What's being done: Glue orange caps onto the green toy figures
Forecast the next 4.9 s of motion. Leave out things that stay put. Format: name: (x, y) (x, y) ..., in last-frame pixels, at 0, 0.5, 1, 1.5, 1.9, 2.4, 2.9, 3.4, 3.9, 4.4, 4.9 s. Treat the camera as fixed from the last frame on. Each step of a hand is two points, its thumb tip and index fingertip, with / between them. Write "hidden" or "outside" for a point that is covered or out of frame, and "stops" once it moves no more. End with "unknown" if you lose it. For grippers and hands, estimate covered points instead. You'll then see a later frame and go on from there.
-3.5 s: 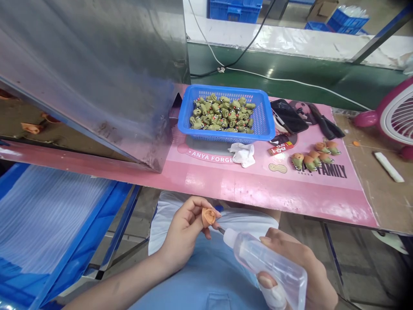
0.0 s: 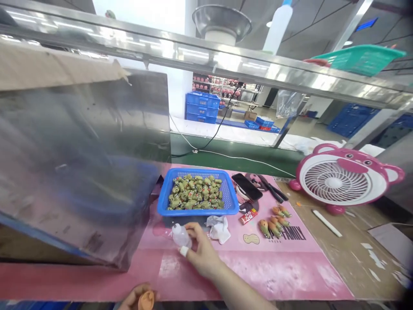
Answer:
orange cap: hidden hidden outside outside outside outside outside outside outside (187, 286) (180, 304)
green toy figure: hidden hidden (212, 191) outside outside outside outside outside outside (199, 290) (197, 309)
right hand: (184, 251)/(185, 231) (210, 198)/(208, 193) (205, 195)/(205, 191) outside outside outside outside outside outside (193, 284)/(204, 300) outside

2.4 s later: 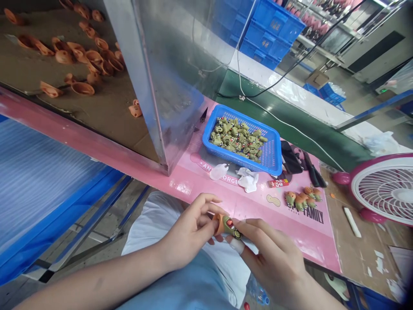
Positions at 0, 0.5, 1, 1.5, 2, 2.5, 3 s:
orange cap: (217, 224) (220, 232) (222, 244) (221, 236) (224, 205) (219, 214) (224, 220)
green toy figure: (231, 227) (233, 238) (235, 252) (232, 240) (236, 212) (235, 223) (240, 230)
left hand: (222, 219)/(221, 206) (221, 222)/(223, 246) (224, 231)/(224, 256) (223, 218)/(227, 239) (217, 217)/(218, 210) (224, 215)/(219, 222) (236, 233)/(227, 228)
right hand: (239, 238)/(233, 225) (238, 246)/(234, 236) (240, 257)/(237, 245) (239, 245)/(235, 234) (241, 207)/(242, 220) (240, 233)/(236, 224) (245, 240)/(245, 231)

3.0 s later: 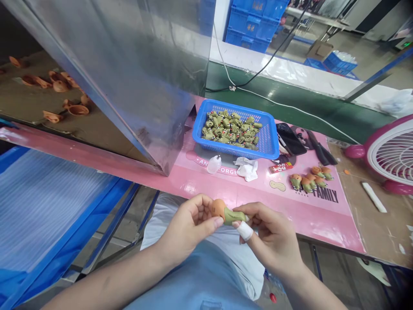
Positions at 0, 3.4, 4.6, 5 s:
clear glue bottle: (214, 164) (271, 266) stops
orange cap: (218, 209) (291, 174) stops
green toy figure: (234, 217) (294, 180) stops
left hand: (226, 219)/(218, 216) (224, 225)/(220, 225) (223, 224)/(221, 222) (223, 223)/(221, 222)
right hand: (236, 225)/(236, 216) (253, 276)/(254, 244) (266, 269)/(269, 242) (262, 269)/(266, 242)

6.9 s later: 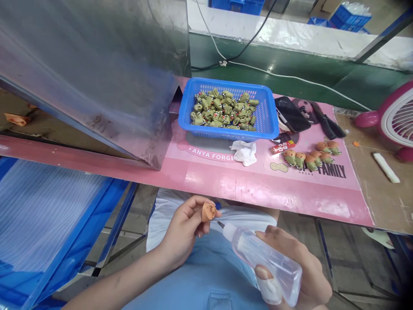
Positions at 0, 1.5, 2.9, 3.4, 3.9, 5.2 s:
clear glue bottle: (263, 257) (261, 261) (202, 156) stops
orange cap: (208, 212) (210, 215) hidden hidden (169, 195) (205, 214)
green toy figure: hidden hidden hidden hidden (236, 97) (216, 218)
right hand: (262, 260)/(263, 241) (259, 259)/(258, 244) (205, 166)/(203, 150) (230, 107)/(231, 102) (229, 100)/(229, 94) (223, 225)/(212, 215)

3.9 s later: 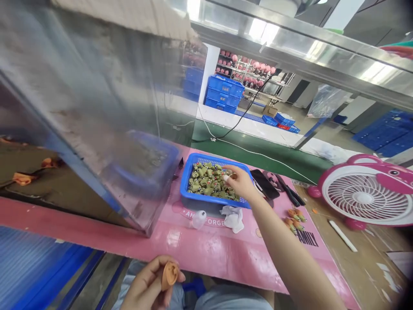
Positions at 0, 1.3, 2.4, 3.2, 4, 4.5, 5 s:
orange cap: (170, 275) (207, 303) outside (198, 297) (208, 294) (216, 306) outside
green toy figure: (228, 174) (220, 307) outside (216, 296) (225, 306) outside outside
left hand: (177, 264)/(177, 266) (209, 297)/(212, 301) (212, 303)/outside (175, 270)/(188, 253) (214, 307)/(209, 301) outside outside
right hand: (224, 175)/(223, 170) outside/(216, 303) outside (212, 301)/(214, 291) outside outside outside/(234, 305)

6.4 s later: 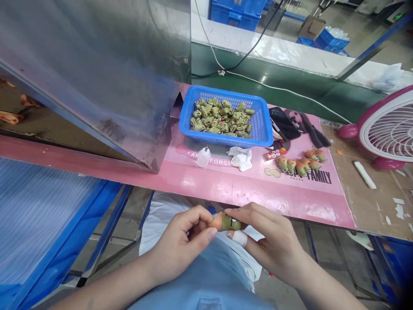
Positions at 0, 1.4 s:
orange cap: (216, 222) (189, 212)
green toy figure: (231, 223) (195, 201)
left hand: (216, 227)/(213, 234) (190, 215)/(186, 192)
right hand: (233, 231)/(226, 212) (202, 205)/(190, 195)

